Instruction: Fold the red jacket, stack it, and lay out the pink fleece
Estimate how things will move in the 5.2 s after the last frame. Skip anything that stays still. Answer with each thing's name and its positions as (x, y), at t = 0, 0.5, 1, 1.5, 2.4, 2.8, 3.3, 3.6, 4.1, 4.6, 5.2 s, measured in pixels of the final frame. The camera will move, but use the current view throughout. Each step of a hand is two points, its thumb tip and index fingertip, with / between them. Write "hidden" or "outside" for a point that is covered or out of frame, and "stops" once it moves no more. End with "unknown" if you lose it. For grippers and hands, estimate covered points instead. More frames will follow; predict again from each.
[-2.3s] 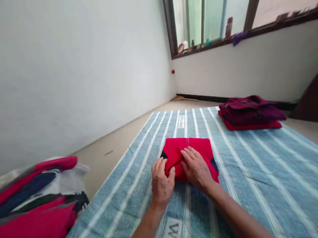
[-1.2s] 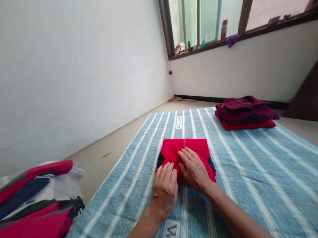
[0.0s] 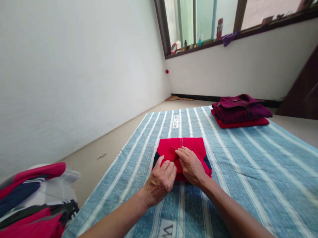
left hand: (174, 172)/(178, 169) (179, 172)/(181, 170) (178, 180)/(180, 177) (174, 179)/(177, 179) (173, 159)/(175, 156) (173, 159)/(175, 155) (175, 157)/(177, 156) stops
right hand: (182, 159)/(174, 152) (183, 161)/(174, 152) (183, 161)/(173, 152) (183, 160)/(173, 152) (183, 160)/(173, 152) (187, 158)/(178, 148) (188, 155)/(181, 146) (189, 155)/(188, 150) (189, 153)/(184, 154) (186, 154)/(183, 158) (186, 156)/(184, 161)

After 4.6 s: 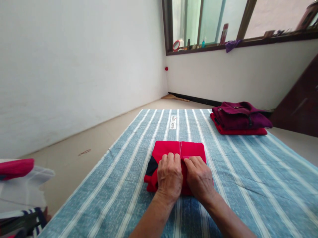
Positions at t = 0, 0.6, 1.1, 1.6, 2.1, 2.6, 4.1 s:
left hand: (177, 161)/(178, 162) (176, 163)/(178, 163) (175, 163)/(177, 162) (178, 162)/(181, 155) (178, 164)/(182, 158) stops
right hand: (187, 162)/(183, 166) (187, 164)/(184, 170) (188, 164)/(184, 170) (188, 164)/(185, 171) (191, 161)/(187, 164) (190, 162)/(187, 160) (187, 163)/(186, 167)

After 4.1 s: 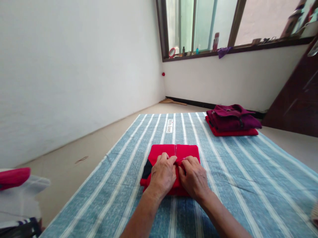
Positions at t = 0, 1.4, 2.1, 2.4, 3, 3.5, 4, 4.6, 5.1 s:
left hand: (172, 165)/(176, 161) (177, 162)/(179, 165) (174, 161)/(177, 164) (175, 160)/(177, 164) (176, 160)/(175, 163) (174, 162)/(177, 160) (172, 161)/(172, 155) (169, 165)/(176, 162) (169, 164)/(175, 164)

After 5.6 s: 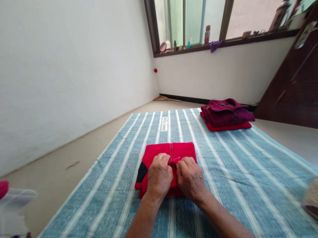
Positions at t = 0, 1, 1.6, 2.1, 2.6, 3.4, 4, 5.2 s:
left hand: (165, 167)/(172, 162) (165, 161)/(170, 164) (165, 160)/(169, 158) (160, 158)/(163, 161) (162, 159)/(164, 160) (162, 159)/(164, 161) (156, 160)/(160, 156) (162, 170)/(163, 171)
right hand: (180, 163)/(179, 172) (180, 165)/(179, 174) (180, 165)/(179, 173) (179, 165)/(179, 173) (179, 164)/(179, 172) (171, 170)/(167, 162) stops

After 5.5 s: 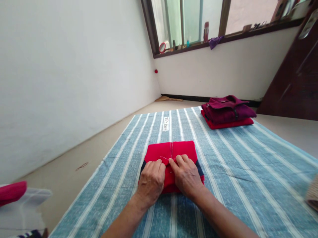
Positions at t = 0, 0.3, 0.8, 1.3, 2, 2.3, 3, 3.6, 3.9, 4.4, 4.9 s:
left hand: (162, 168)/(164, 171) (164, 166)/(165, 169) (163, 167)/(165, 171) (163, 167)/(166, 169) (176, 151)/(177, 146) (173, 153)/(176, 145) (172, 153)/(176, 146) (173, 152)/(176, 146) (173, 152)/(176, 145) (174, 149)/(176, 143) (175, 150)/(177, 146)
right hand: (173, 167)/(169, 161) (173, 167)/(170, 161) (173, 167)/(169, 160) (172, 169)/(169, 161) (174, 171)/(169, 168) (174, 172)/(168, 166) (178, 162)/(172, 165) (180, 161)/(179, 167) (179, 161)/(179, 166) (179, 160)/(180, 164) (180, 159)/(179, 160)

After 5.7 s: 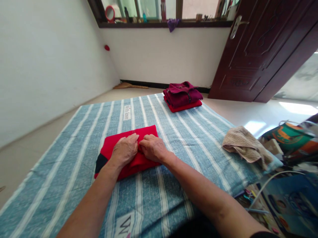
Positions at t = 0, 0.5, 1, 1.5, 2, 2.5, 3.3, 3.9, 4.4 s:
red jacket with navy panels: (130, 151) (130, 151) (130, 152) (131, 153) (132, 156) (132, 158) stops
left hand: (136, 141)/(139, 137) (137, 141)/(139, 137) (137, 142)/(139, 140) (136, 144)/(137, 146) (135, 147)/(138, 148) (133, 150)/(139, 149) (130, 150)/(138, 145) stops
right hand: (141, 146)/(143, 148) (141, 146)/(142, 148) (141, 146)/(142, 148) (142, 147)/(142, 150) (142, 147)/(142, 152) (139, 136)/(137, 138) (137, 134)/(132, 139) (137, 133)/(136, 136) (134, 134)/(137, 136)

